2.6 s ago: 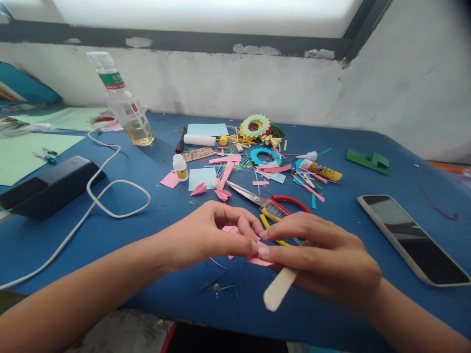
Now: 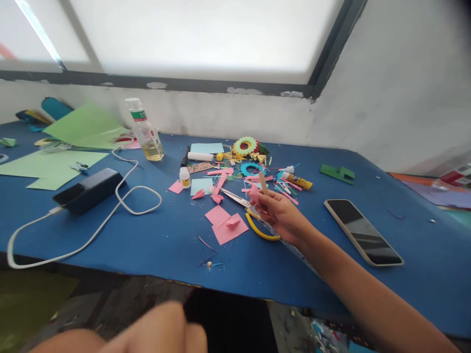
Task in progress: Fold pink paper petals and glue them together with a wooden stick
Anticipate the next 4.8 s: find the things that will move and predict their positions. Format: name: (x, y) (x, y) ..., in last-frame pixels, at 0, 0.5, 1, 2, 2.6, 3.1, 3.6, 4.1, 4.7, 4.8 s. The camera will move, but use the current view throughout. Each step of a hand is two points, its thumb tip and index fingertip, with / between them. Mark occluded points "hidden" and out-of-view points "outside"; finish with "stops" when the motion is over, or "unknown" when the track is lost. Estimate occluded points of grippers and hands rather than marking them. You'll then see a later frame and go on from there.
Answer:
wooden craft stick: (263, 182) (260, 185) (264, 191) (262, 203) (260, 216) (255, 218) (254, 202) (248, 208) (252, 203) (252, 201)
folded pink paper petal: (254, 195) (251, 196) (247, 200) (244, 199) (242, 204) (242, 202) (243, 205) (241, 210) (238, 209) (238, 208)
right hand: (252, 193)/(249, 195) (251, 196)/(249, 199) (247, 202)/(250, 203) (245, 209)/(246, 207) (250, 213)/(245, 209) (248, 213)/(244, 207) (243, 208)/(242, 207) (243, 212)/(240, 214) (242, 209)/(241, 209) (242, 212)/(241, 208)

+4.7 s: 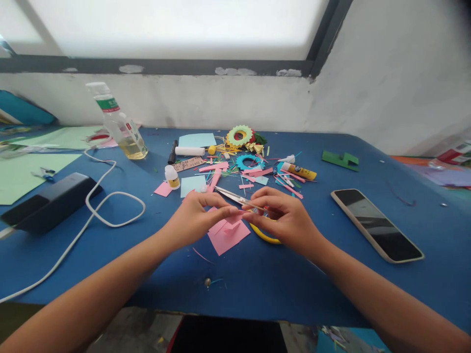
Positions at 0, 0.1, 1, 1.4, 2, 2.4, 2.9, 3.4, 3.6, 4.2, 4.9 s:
wooden craft stick: (255, 206) (255, 205) (256, 201) (254, 201) (253, 202) (257, 204) (265, 218) (272, 212) (275, 209) (261, 201) (256, 201)
folded pink paper petal: (238, 215) (238, 213) (236, 205) (239, 205) (233, 209) (242, 207) (244, 215) (245, 207) (245, 207) (245, 207) (241, 208)
left hand: (240, 211)/(239, 218) (239, 209)/(239, 218) (238, 210)/(242, 203) (235, 210)/(245, 206) (242, 214)/(241, 212) (247, 218)/(243, 206) (239, 224)/(250, 214) (239, 218)/(245, 204) (240, 219)/(247, 205) (241, 209)/(240, 210) (242, 209)/(238, 208)
right hand: (243, 215)/(242, 214) (243, 219)/(241, 214) (241, 212)/(239, 211) (242, 211)/(244, 217) (237, 220)/(243, 217) (241, 215)/(246, 209) (251, 217)/(248, 211) (252, 213)/(245, 210) (253, 209)/(247, 207) (247, 212)/(247, 207) (246, 213)/(245, 211)

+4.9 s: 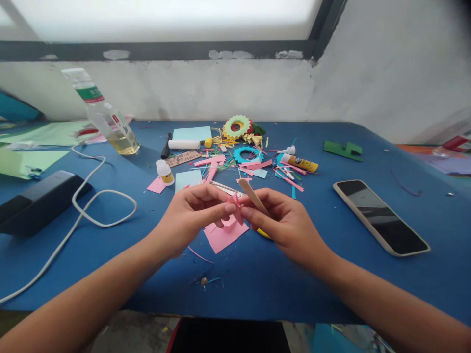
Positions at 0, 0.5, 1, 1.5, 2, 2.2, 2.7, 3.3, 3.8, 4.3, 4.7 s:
wooden craft stick: (253, 197) (250, 187) (239, 198) (241, 222) (240, 229) stops
folded pink paper petal: (236, 206) (228, 210) (226, 205) (238, 210) (241, 222) (241, 226) (230, 194) (216, 186) (213, 184) (209, 187) (215, 199)
scissors with red and yellow handles: (243, 197) (243, 197) (243, 197) (243, 197) (243, 197) (243, 197) (243, 197) (243, 197) (232, 202) (262, 156) hidden
clear plastic stencil ruler: hidden hidden hidden hidden hidden hidden (299, 248) (298, 242) (278, 254) (280, 248) (280, 248)
left hand: (237, 207)/(233, 206) (228, 206)/(230, 190) (229, 205)/(225, 188) (233, 215)/(229, 212) (235, 231)/(236, 210) (236, 237)/(239, 216) (226, 201)/(222, 201) (215, 184)/(210, 179) (210, 186)/(208, 183) (208, 193)/(205, 195) (211, 206)/(210, 206)
right hand: (241, 212)/(240, 209) (254, 188)/(245, 201) (240, 204)/(233, 204) (237, 212)/(230, 201) (242, 219)/(239, 211) (243, 221)/(239, 211) (256, 210)/(256, 203) (282, 212)/(276, 209) (257, 211)/(259, 205) (272, 178)/(284, 173) (263, 223)/(298, 210)

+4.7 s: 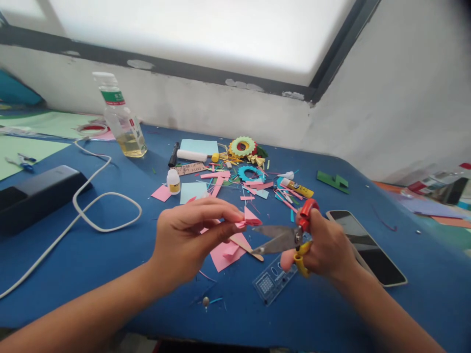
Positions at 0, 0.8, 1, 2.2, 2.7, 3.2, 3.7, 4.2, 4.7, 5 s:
folded pink paper petal: (249, 220) (242, 214) (245, 214) (253, 232) (255, 224) (242, 211) (241, 210) (240, 210) (243, 206) (238, 205)
scissors with red and yellow handles: (296, 237) (300, 230) (330, 217) (342, 222) (323, 213) (291, 230) (293, 226) (293, 227) (307, 222) (302, 225)
left hand: (240, 225)/(248, 226) (234, 218)/(241, 215) (241, 221)/(245, 218) (263, 243)/(259, 241) (257, 227)/(253, 226) (240, 215)/(239, 211) (235, 217)/(241, 214) (235, 219)/(243, 212) (238, 211)/(238, 208) (235, 207)/(232, 205)
right hand: (275, 245)/(307, 236) (276, 240)/(307, 237) (281, 232)/(291, 236) (264, 239)/(285, 242) (278, 229)/(280, 231) (276, 237)/(307, 240) (279, 236)/(309, 236) (281, 233)/(308, 233) (288, 225)/(298, 231) (281, 233)/(298, 228)

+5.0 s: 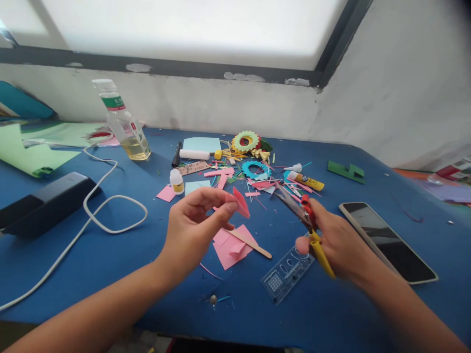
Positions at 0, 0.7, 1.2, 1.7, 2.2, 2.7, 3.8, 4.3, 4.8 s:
wooden craft stick: (251, 244) (251, 244) (251, 244) (235, 228) (256, 210) (264, 208) (283, 215) (277, 223) (285, 230)
folded pink paper petal: (241, 202) (236, 202) (215, 186) (219, 234) stops
scissors with red and yellow handles: (308, 221) (274, 208) stops
small white plastic cap: hidden hidden hidden hidden (212, 191) (242, 212) (253, 233) (259, 236) (254, 232)
left hand: (236, 205)/(233, 203) (238, 205)/(236, 208) (219, 191)/(213, 190) (216, 224)/(213, 219) (216, 196)/(215, 191) (241, 221)/(242, 207) (253, 238)/(260, 231) (255, 240)/(263, 241) (253, 236)/(256, 235)
right hand: (287, 230)/(306, 223) (280, 219)/(278, 206) (264, 227)/(262, 222) (244, 230)/(243, 235) (267, 214)/(262, 216) (273, 216)/(267, 212) (262, 231)/(258, 236) (264, 235)/(281, 251) (268, 234)/(261, 237)

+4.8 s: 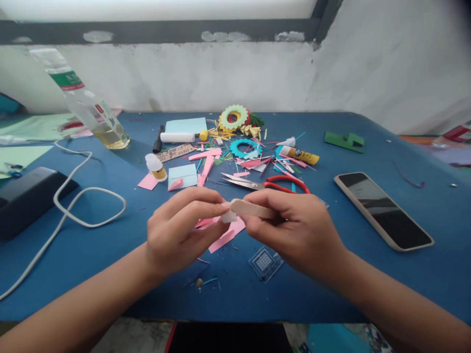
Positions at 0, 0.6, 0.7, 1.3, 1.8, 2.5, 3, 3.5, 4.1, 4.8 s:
wooden craft stick: (253, 209) (250, 208) (244, 215) (259, 204) (265, 212) (266, 187) (275, 179) (278, 168) (259, 191) (258, 187)
small white plastic cap: (229, 215) (237, 219) (236, 219) (232, 219) (230, 219) (228, 219) (231, 218) (232, 213) (233, 214) (237, 227)
left hand: (229, 218)/(229, 217) (234, 221)/(237, 225) (233, 221)/(236, 227) (232, 220)/(230, 225) (235, 220)/(228, 226) (230, 218)/(223, 222) (231, 218)/(227, 218) (235, 222)/(234, 206) (239, 221)/(238, 212) (244, 232)/(242, 226)
right hand: (246, 215)/(238, 219) (246, 215)/(238, 220) (248, 215)/(238, 220) (237, 226)/(237, 231) (240, 234)/(244, 236) (241, 219)/(248, 230) (248, 212)/(259, 227) (253, 196)/(269, 212) (238, 211)/(239, 214) (258, 196)/(253, 208)

